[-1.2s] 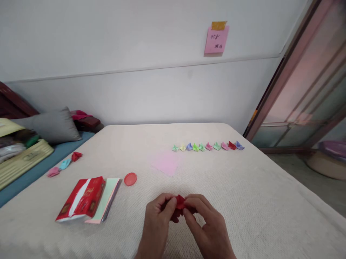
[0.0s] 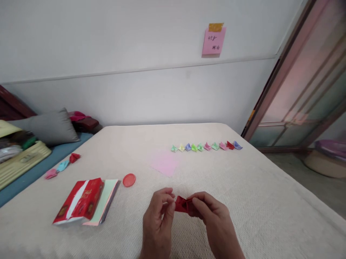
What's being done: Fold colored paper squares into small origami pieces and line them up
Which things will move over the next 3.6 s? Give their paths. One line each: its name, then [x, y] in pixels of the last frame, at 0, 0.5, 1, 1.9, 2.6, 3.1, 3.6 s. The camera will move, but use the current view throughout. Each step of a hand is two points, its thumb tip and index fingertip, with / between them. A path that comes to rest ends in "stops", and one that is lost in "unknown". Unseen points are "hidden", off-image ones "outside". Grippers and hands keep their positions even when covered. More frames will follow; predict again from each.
red origami boat: [183, 205] [181, 202] [180, 198] [179, 202] [177, 206] [176, 204] [175, 202]
left hand: [173, 201]/[176, 205] [174, 201]/[178, 208] [179, 201]/[172, 192] [174, 205]/[172, 192] [170, 198]/[170, 191] [169, 196]/[170, 188] [168, 194]/[171, 187]
right hand: [192, 197]/[190, 204] [188, 204]/[187, 199] [190, 206]/[183, 205] [188, 206]/[186, 199] [189, 214]/[185, 215] [187, 213]/[179, 217] [187, 213]/[176, 215]

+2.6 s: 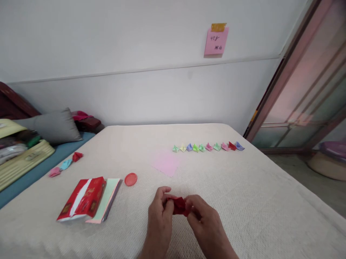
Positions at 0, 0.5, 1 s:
right hand: [191, 213]/[187, 215] [188, 213]/[181, 217] [189, 212]/[177, 214]

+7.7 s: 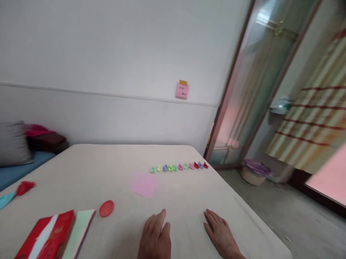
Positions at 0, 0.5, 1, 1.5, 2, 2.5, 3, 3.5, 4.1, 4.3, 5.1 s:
pink paper square: [145, 186] [145, 186] [147, 186] [171, 209] [173, 212] [173, 215] [173, 199] [171, 208] [164, 210] stops
right hand: [207, 222]/[205, 213] [152, 203]/[145, 192] [150, 190]/[149, 191] [182, 202]/[177, 195] [188, 200]/[182, 194] [185, 212]/[182, 212] [182, 204]/[184, 208] [180, 205]/[183, 192] [179, 219]/[173, 209] [175, 219]/[173, 216] [176, 207]/[183, 213]

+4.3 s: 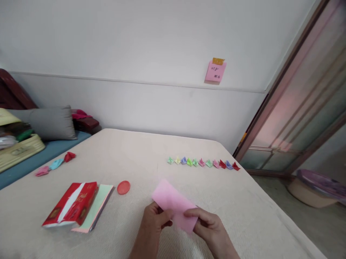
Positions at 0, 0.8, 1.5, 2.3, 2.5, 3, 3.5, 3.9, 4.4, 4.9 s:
pink paper square: [175, 204] [177, 206] [177, 201] [179, 202] [178, 201] [182, 205] [182, 206] [184, 207] [179, 211] [180, 209]
left hand: [176, 209]/[175, 208] [182, 218]/[183, 221] [172, 206]/[173, 204] [176, 208]/[175, 211] [176, 208]/[166, 198] [178, 212]/[180, 213] [182, 216]/[180, 224] [183, 213]/[182, 218] [175, 207]/[175, 215] [166, 200]/[173, 217]
right hand: [188, 220]/[186, 216] [191, 206]/[199, 216] [181, 221]/[181, 218] [192, 210]/[197, 217] [188, 211]/[193, 203] [186, 214]/[186, 210] [185, 211]/[187, 209] [182, 213]/[186, 221] [180, 212]/[181, 222] [180, 210]/[182, 222]

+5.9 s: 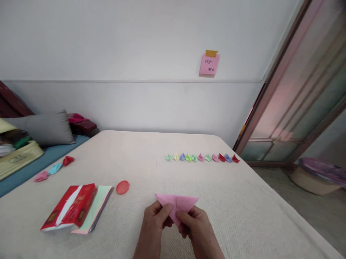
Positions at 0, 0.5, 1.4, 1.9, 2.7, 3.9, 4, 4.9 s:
pink paper square: [176, 205] [177, 205] [176, 203] [178, 220] [186, 213] [185, 213] [185, 213] [182, 211]
left hand: [172, 204]/[174, 214] [177, 208]/[178, 211] [176, 210]/[176, 210] [175, 227]/[182, 217] [177, 214]/[176, 218] [176, 207]/[175, 206] [176, 207]/[174, 204] [176, 205]/[178, 204]
right hand: [177, 212]/[177, 216] [183, 201]/[180, 216] [176, 210]/[176, 218] [188, 225]/[181, 208] [186, 209]/[186, 208] [187, 209]/[185, 206] [187, 211]/[185, 207] [189, 208]/[189, 200]

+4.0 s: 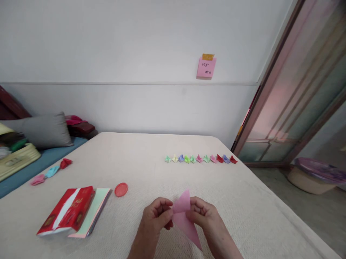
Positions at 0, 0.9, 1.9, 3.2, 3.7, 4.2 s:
pink paper square: [183, 214] [181, 212] [166, 210] [183, 215] [182, 214] [179, 221]
left hand: [174, 208]/[173, 206] [175, 207]/[177, 205] [161, 204]/[159, 201] [175, 209]/[176, 209] [182, 210]/[182, 217] [170, 219]/[177, 212]
right hand: [185, 212]/[183, 209] [187, 209]/[188, 201] [189, 209]/[189, 213] [185, 208]/[184, 208] [182, 212]/[176, 207] [191, 215]/[185, 207]

